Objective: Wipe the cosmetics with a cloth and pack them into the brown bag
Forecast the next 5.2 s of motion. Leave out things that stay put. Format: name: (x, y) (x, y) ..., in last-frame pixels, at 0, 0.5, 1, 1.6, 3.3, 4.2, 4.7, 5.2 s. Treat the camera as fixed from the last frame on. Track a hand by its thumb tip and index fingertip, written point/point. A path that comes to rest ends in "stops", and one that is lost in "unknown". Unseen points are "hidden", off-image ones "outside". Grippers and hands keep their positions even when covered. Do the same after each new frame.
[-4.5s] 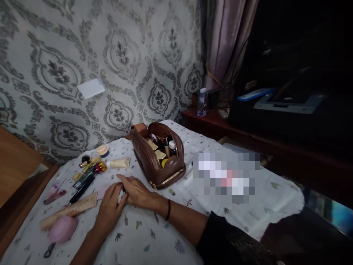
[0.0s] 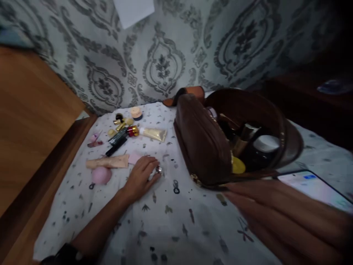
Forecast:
white wiping cloth: hidden hidden hidden hidden (146, 209) (119, 179) (120, 191) (121, 201)
white and pink tube with pink cap: (95, 138) (95, 138) (95, 138) hidden (140, 167) (144, 193) (157, 192) (144, 191)
pink tube with silver cap: (139, 160) (139, 162) (150, 165) (141, 161) stops
left hand: (159, 173)/(161, 165) (153, 173)/(154, 163) (138, 164)/(143, 159) (92, 133)/(89, 131) (150, 211)/(158, 190) (112, 164)/(116, 159) (148, 207)/(155, 196) (124, 207)/(127, 188)
right hand: (248, 217)/(220, 197) (156, 174)/(151, 164) (153, 171)/(153, 163) (156, 171)/(152, 166) (138, 196)/(139, 194) (146, 207)/(138, 191) (147, 204)/(150, 199) (145, 210)/(146, 195)

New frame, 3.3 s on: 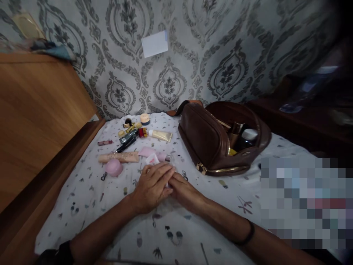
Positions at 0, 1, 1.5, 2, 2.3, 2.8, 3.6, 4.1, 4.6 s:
white wiping cloth: (167, 184) (138, 165) (137, 177) (135, 189) (147, 180) (141, 182) (149, 183) (127, 173) (151, 181)
white and pink tube with pink cap: (153, 160) (153, 188) (166, 185) (152, 187) (155, 186) (152, 185) (155, 184) (149, 178) (157, 178)
left hand: (171, 185)/(177, 168) (134, 151)/(135, 148) (164, 190)/(169, 181) (138, 195)/(141, 178) (148, 181)/(153, 173) (139, 185)/(146, 179) (152, 187)/(149, 188) (130, 173)/(127, 180) (153, 184)/(150, 177)
right hand: (161, 172)/(157, 176) (161, 193)/(153, 177) (162, 189)/(164, 185) (162, 192)/(160, 182) (162, 192)/(164, 186) (162, 191)/(165, 184) (163, 190)/(160, 186) (162, 183)/(160, 176) (161, 181)/(167, 182)

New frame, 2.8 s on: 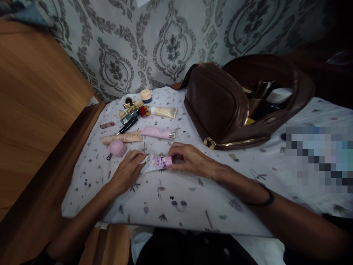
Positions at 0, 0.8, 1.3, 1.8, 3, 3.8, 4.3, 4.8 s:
white wiping cloth: (145, 160) (153, 160) (129, 152) (155, 158) (170, 153) (165, 143) (227, 149) (270, 158)
white and pink tube with pink cap: (157, 163) (160, 162) (154, 156) (162, 156) (152, 130) (173, 124) (307, 93) (334, 74)
left hand: (143, 162)/(150, 157) (155, 163)/(153, 165) (133, 151)/(130, 158) (157, 161)/(154, 154) (162, 154)/(173, 135) (172, 143)/(172, 138) (224, 152)/(231, 149) (252, 152)/(265, 153)
right hand: (167, 167)/(169, 161) (167, 166)/(165, 162) (165, 159)/(164, 153) (164, 157)/(171, 158) unknown

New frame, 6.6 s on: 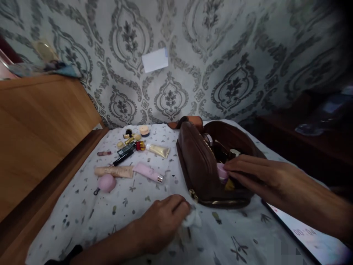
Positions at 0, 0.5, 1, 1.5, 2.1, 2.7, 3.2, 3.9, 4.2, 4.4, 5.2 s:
white wiping cloth: (191, 220) (127, 178) (120, 138) (124, 133) (128, 129) (127, 127) (146, 173) (163, 201) (158, 203) (153, 196) (151, 195)
small jar with black lid: (129, 132) (129, 132) (129, 132) (129, 132) (129, 130) (130, 128) (155, 179) (164, 198) (163, 197) (160, 198) (158, 192)
left hand: (176, 214)/(190, 213) (125, 182)/(132, 180) (121, 137)/(121, 138) (141, 148)/(142, 142) (133, 130)/(131, 128) (131, 127)/(129, 127) (149, 168)/(149, 165) (159, 201)/(166, 186) (158, 191)/(161, 181) (156, 187)/(157, 180) (151, 189)/(154, 180)
right hand: (233, 171)/(224, 174) (157, 199)/(153, 203) (157, 179)/(153, 180) (156, 182)/(151, 183) (157, 182)/(150, 183) (158, 182)/(151, 183) (147, 191)/(154, 167) (157, 205)/(157, 192) (155, 205)/(159, 195) (155, 208)/(158, 196) (152, 209)/(153, 187)

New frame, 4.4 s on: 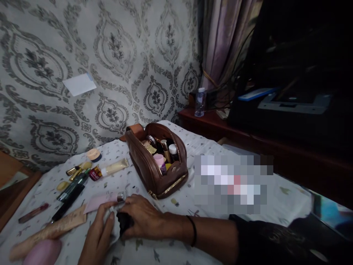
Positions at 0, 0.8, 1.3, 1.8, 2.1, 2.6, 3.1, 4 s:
white wiping cloth: (113, 225) (110, 225) (104, 234) (102, 237) (102, 240) (97, 251) hidden hidden
white and pink tube with pink cap: (159, 160) (159, 160) (159, 160) (159, 160) (159, 160) (159, 160) (159, 160) (164, 170)
small jar with black lid: (125, 222) (118, 217) (105, 233) (100, 238) (95, 236) (105, 221) (172, 123) hidden
left hand: (113, 211)/(116, 203) (107, 217)/(111, 204) (101, 221)/(110, 219) (95, 221)/(111, 207) (100, 223)/(116, 216) (98, 219)/(101, 239) (153, 163)/(160, 150) (159, 168)/(165, 164)
right hand: (120, 238)/(122, 221) (111, 241)/(110, 213) (107, 250)/(108, 223) (107, 254)/(105, 224) (104, 242)/(108, 218) (111, 231)/(111, 208) (172, 141)/(170, 128) (158, 158)/(159, 158)

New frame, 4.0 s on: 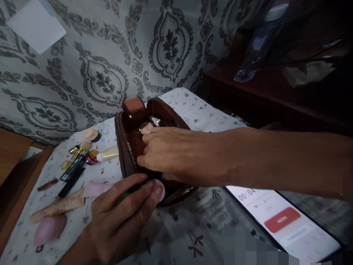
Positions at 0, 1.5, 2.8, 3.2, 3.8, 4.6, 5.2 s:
white and pink tube with pink cap: (158, 190) (159, 184) (152, 177) stops
dark green bottle: (74, 166) (74, 166) (74, 166) (74, 166) (74, 166) (66, 164) (89, 236)
left hand: (144, 199)/(158, 191) (139, 202)/(159, 189) (108, 240)/(127, 222) (94, 209)/(106, 192) (87, 182)/(93, 170) (62, 171)/(63, 170) (74, 256)/(80, 236)

